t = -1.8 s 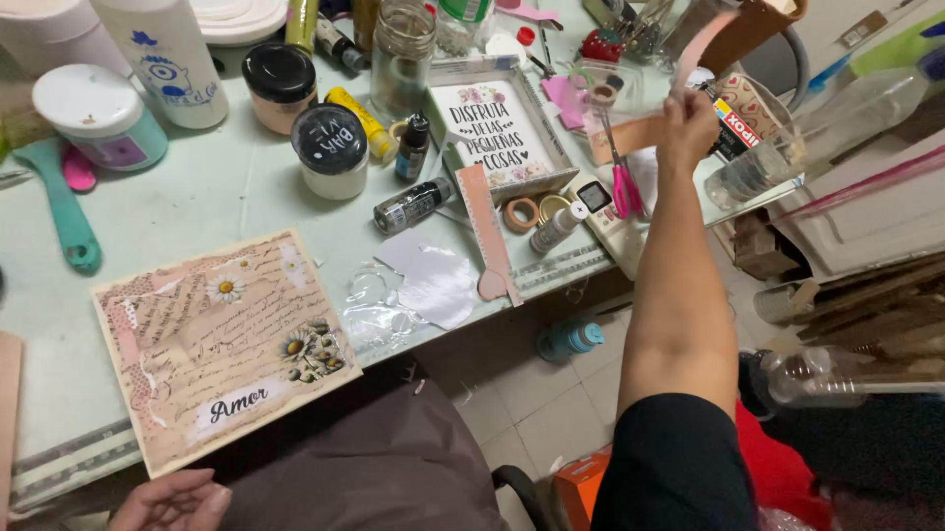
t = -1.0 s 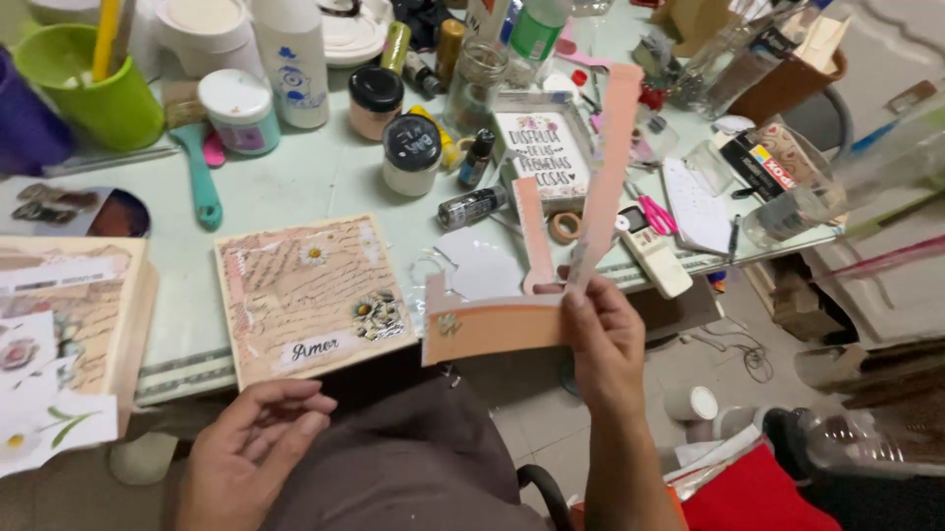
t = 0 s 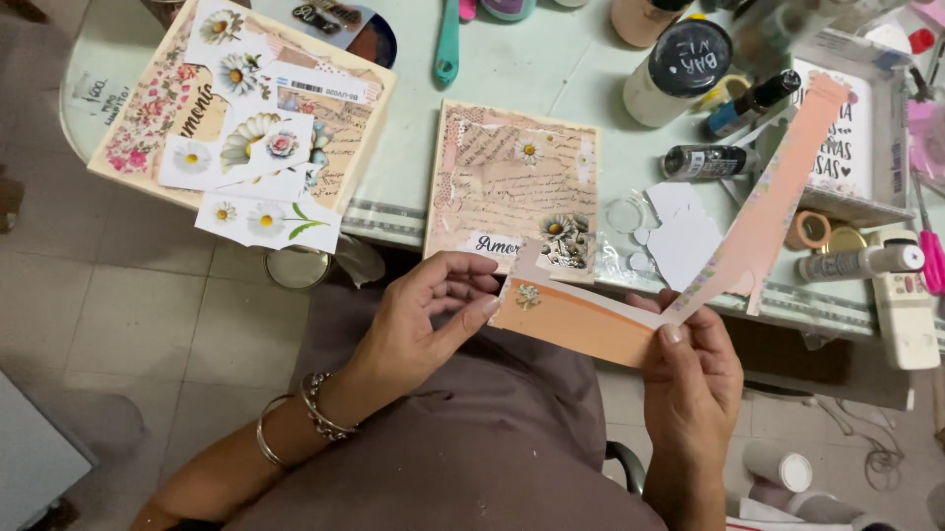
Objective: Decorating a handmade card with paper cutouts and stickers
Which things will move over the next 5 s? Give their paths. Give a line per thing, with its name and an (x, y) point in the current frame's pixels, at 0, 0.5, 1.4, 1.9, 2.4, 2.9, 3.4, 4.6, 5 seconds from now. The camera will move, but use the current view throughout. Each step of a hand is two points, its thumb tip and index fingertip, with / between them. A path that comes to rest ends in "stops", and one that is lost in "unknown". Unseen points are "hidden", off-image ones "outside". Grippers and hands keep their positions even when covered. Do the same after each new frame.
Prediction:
L-shaped peach patterned paper: (635, 317) (599, 318) (617, 314) (565, 330) (580, 326) (574, 323) (566, 327) (579, 329) (634, 307)
left hand: (493, 306)/(497, 273) (507, 316)/(507, 310) (514, 321)/(519, 317) (518, 320)/(511, 323) (515, 322)/(513, 322) (510, 323)/(512, 322) (511, 328)/(511, 330) (509, 315)/(515, 311) (505, 325)/(505, 321)
right hand: (671, 330)/(673, 303) (623, 331)/(644, 317) (534, 335)/(541, 312) (537, 332)/(535, 320) (525, 326)/(529, 326) (528, 330)/(534, 316) (526, 332)/(531, 328) (519, 328)/(527, 325) (517, 331)/(521, 327)

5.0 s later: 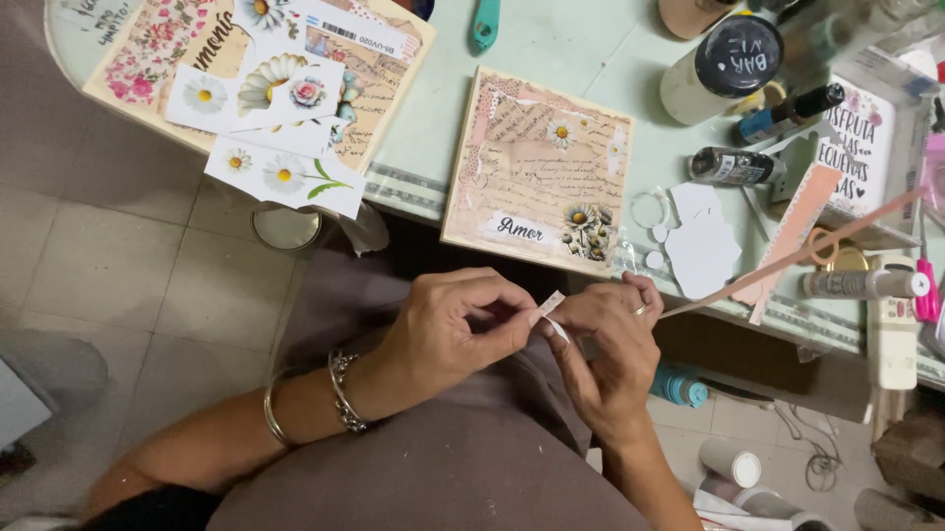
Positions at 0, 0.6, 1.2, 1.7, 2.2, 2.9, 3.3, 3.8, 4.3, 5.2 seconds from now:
L-shaped peach patterned paper: (672, 311) (676, 313) (616, 328) (690, 331) (675, 322) (660, 367) (669, 392) (624, 366) (631, 379) (624, 383)

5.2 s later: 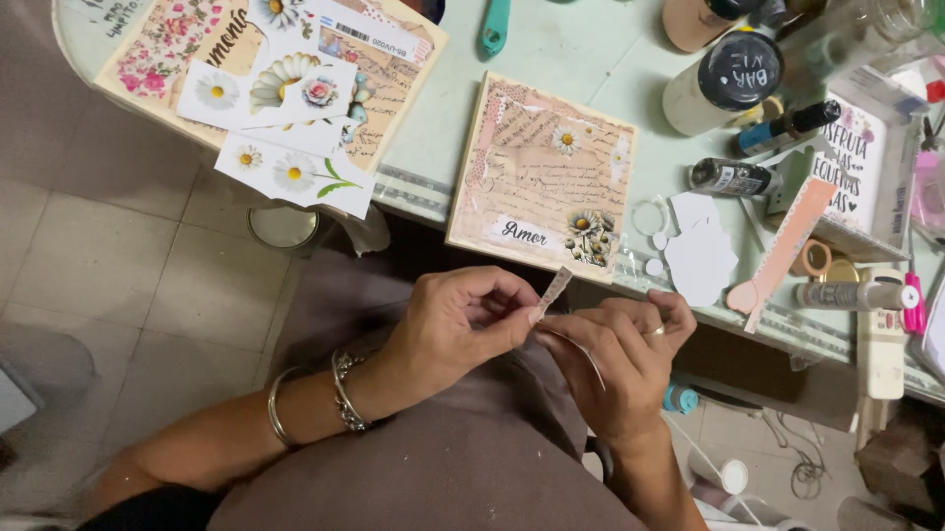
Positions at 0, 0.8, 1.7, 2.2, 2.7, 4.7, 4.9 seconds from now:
L-shaped peach patterned paper: (628, 386) (637, 396) (660, 418) (660, 418) (608, 407) (887, 317) hidden
thin torn paper strip: (549, 295) (551, 294) (565, 291) (564, 290) (557, 280) (530, 287) (541, 295)
left hand: (535, 315)/(534, 315) (538, 323)/(540, 311) (539, 323)/(539, 314) (536, 318)/(526, 307) (534, 309)/(520, 300) (527, 289)/(542, 282) (536, 297)/(551, 287)
right hand: (543, 324)/(552, 324) (550, 326)/(562, 332) (562, 314)/(562, 333) (550, 322)/(557, 328) (546, 339)/(555, 338) (924, 399)/(899, 388) (637, 330)/(607, 312)

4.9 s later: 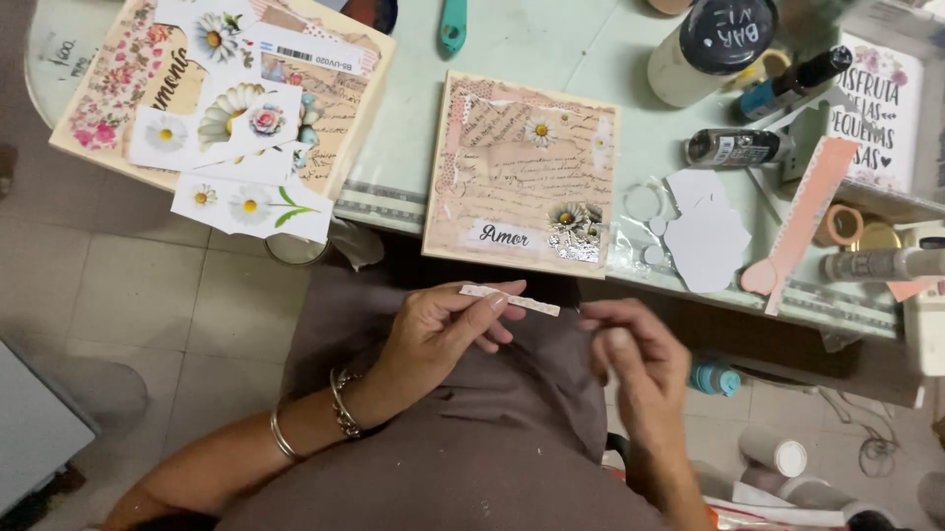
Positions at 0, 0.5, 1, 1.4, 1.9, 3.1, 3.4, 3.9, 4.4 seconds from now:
thin torn paper strip: (509, 299) (498, 275) (492, 249) stops
left hand: (501, 303)/(522, 290) (450, 277)/(464, 272) (463, 265)/(466, 248) (464, 265)/(478, 244) (464, 268)/(481, 245) (463, 272)/(475, 245) (471, 268)/(483, 246) stops
right hand: (615, 328)/(587, 310) (549, 289)/(544, 305) (535, 256)/(533, 277) (530, 251)/(535, 269) (532, 245)/(541, 272) (524, 246)/(532, 266) stops

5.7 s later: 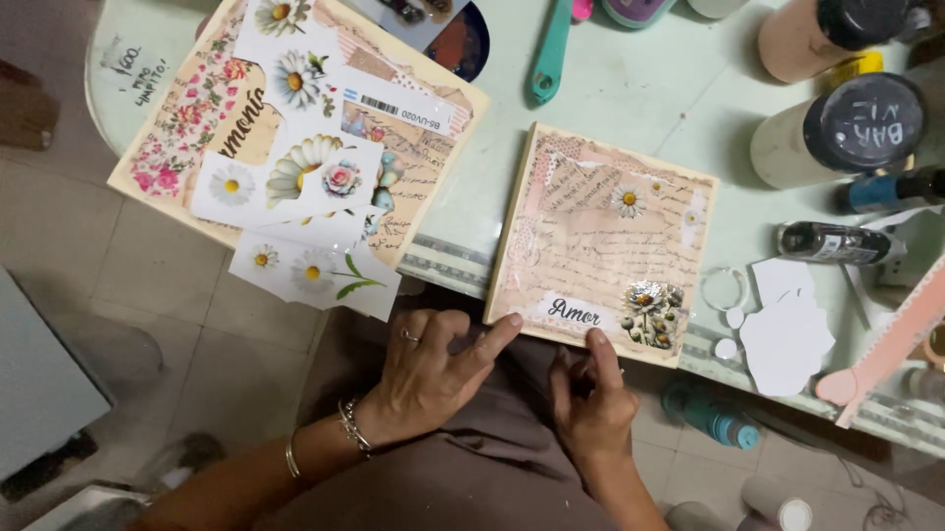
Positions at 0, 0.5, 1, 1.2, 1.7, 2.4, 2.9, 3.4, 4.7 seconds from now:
thin torn paper strip: (557, 329) (554, 329) (554, 326) (556, 327) (554, 330) (548, 330) (553, 372) (570, 242) (558, 211)
left hand: (489, 340)/(516, 323) (493, 349)/(518, 321) (484, 339)/(514, 318) (484, 341)/(515, 317) (489, 344)/(517, 321) (515, 333)/(507, 329) (529, 378)/(539, 379) (542, 338)/(543, 304) (554, 326)/(560, 259)
right hand: (560, 359)/(596, 336) (560, 360)/(595, 335) (560, 368)/(599, 335) (562, 370)/(599, 338) (562, 370)/(595, 339) (561, 371)/(590, 337) (569, 386)/(564, 370) (575, 223)/(580, 221) (569, 183)/(583, 190)

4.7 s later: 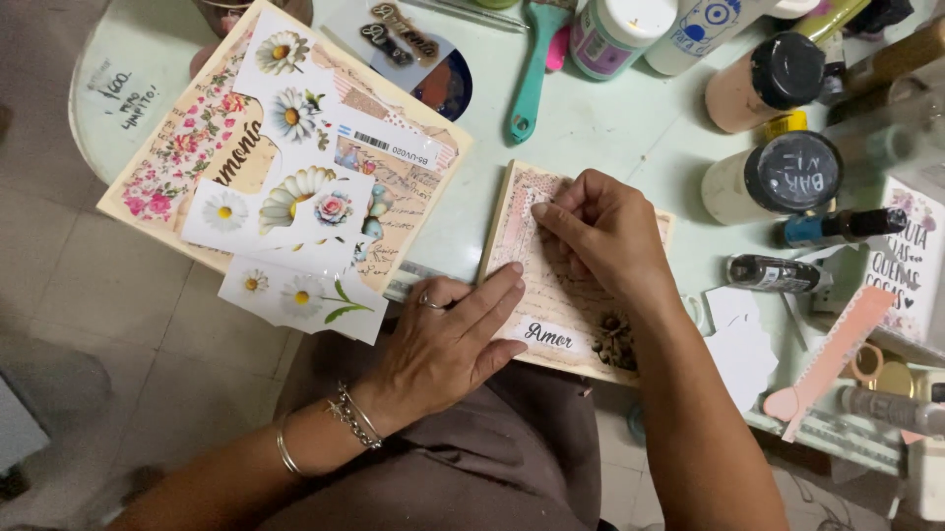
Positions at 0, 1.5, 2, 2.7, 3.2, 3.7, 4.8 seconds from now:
square decorated Amor plaque: (571, 271) (571, 271) (571, 271) (564, 275) (562, 299) (541, 278) (541, 251)
thin torn paper strip: (529, 239) (521, 243) (528, 239) (528, 237) (549, 235) (549, 216) (593, 373)
left hand: (526, 346)/(531, 284) (520, 349)/(525, 292) (517, 342)/(522, 295) (630, 405)/(657, 398) (548, 458)/(551, 434) (495, 423)/(496, 411) (497, 374)/(520, 358)
right hand: (539, 214)/(552, 221) (544, 217)/(525, 201) (562, 240)/(544, 217) (555, 244)/(546, 240) (567, 248)/(566, 230) (566, 246)/(563, 206) (617, 383)/(609, 383)

